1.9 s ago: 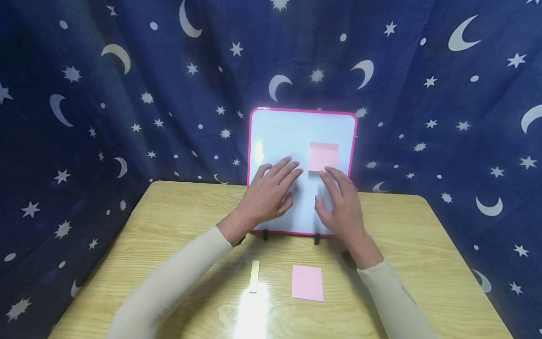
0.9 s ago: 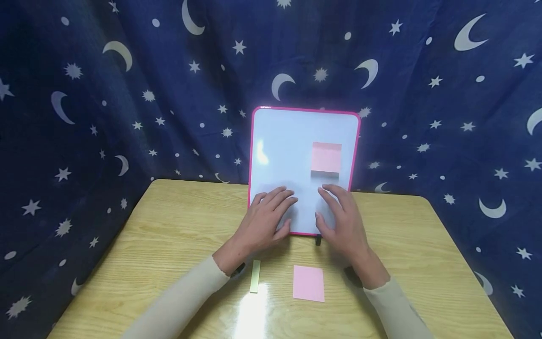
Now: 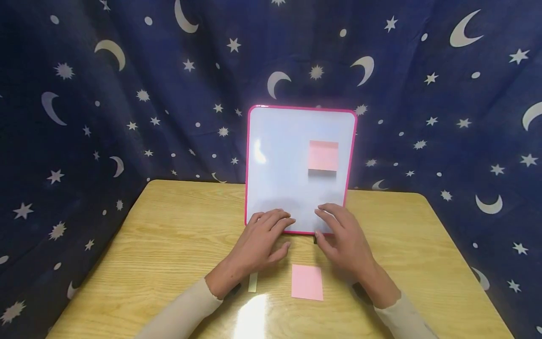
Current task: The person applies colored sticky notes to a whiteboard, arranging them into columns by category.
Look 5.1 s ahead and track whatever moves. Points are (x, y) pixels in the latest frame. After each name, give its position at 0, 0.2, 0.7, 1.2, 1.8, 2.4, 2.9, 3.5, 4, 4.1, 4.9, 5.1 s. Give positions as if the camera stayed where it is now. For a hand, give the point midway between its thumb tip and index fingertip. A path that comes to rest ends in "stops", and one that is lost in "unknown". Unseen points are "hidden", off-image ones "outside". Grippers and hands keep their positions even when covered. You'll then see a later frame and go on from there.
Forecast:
pink square sticky note: (307, 282) (307, 282) (307, 282) (307, 282) (307, 282) (307, 282) (307, 282) (304, 284) (301, 279) (301, 278) (300, 274) (299, 274)
left hand: (292, 233) (291, 237) (293, 250) (298, 265) (301, 280) (298, 288) (298, 288) (298, 290) (295, 284) (294, 284) (290, 284) (291, 297)
right hand: (319, 223) (319, 229) (313, 246) (309, 272) (308, 282) (308, 288) (306, 290) (305, 290) (309, 289) (310, 288) stops

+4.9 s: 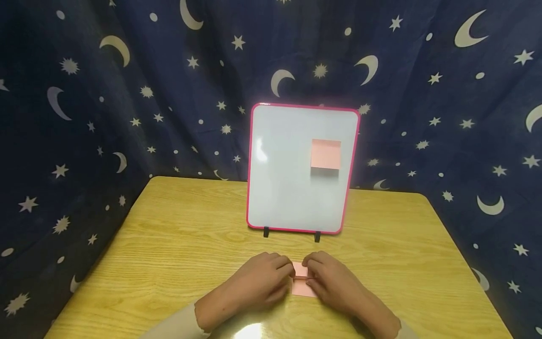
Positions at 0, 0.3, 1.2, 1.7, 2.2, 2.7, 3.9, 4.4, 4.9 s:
left hand: (291, 282) (293, 295) (298, 309) stops
right hand: (312, 283) (310, 282) (309, 281) (310, 281) (311, 282) (311, 276) (313, 274) (317, 272) (316, 270)

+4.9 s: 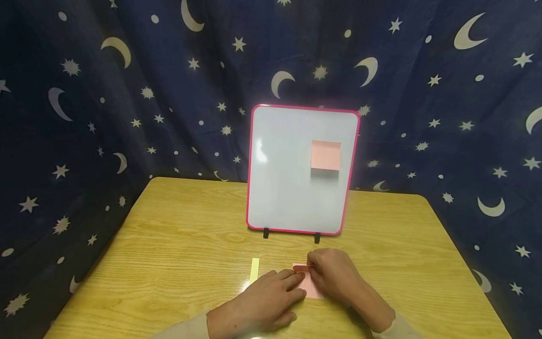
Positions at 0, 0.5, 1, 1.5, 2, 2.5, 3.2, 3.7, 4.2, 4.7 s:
pink square sticky note: (303, 267) (304, 266) (304, 265) (304, 262) (304, 260) (305, 258) (306, 253) (308, 245) (310, 237) (314, 227)
right hand: (316, 271) (315, 268) (315, 267) (315, 265) (315, 263) (316, 260) (318, 256) (320, 249) (323, 242) (325, 232)

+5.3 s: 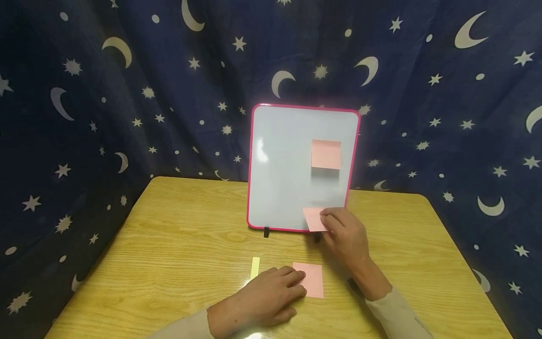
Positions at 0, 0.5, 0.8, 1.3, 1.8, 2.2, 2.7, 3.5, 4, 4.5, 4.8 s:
pink square sticky note: (316, 219) (318, 214) (319, 213) (320, 210) (321, 206) (321, 203) (320, 199) (319, 196) stops
left hand: (300, 305) (300, 296) (287, 250) (254, 209) (247, 196) stops
right hand: (326, 221) (328, 216) (328, 215) (330, 213) (331, 209) (332, 206) (330, 201) stops

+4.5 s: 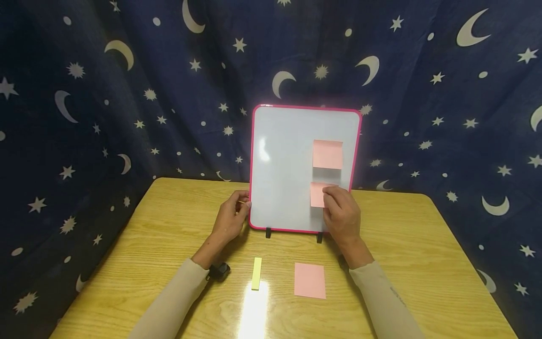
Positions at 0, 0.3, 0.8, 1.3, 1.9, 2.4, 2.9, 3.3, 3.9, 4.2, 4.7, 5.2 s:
left hand: (251, 199) (251, 199) (251, 199) (252, 199) (252, 200) (252, 200) (252, 201) (252, 201) (246, 197) (250, 197) (268, 202) (283, 202)
right hand: (329, 198) (329, 199) (329, 198) (330, 200) (329, 200) (328, 203) (326, 204) (326, 206) (327, 210) stops

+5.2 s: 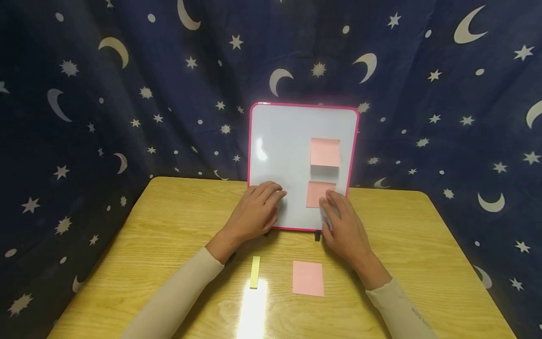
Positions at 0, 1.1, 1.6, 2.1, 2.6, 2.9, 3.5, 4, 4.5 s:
left hand: (281, 201) (305, 199) (306, 200) (310, 200) (317, 198) (318, 199) (326, 198) stops

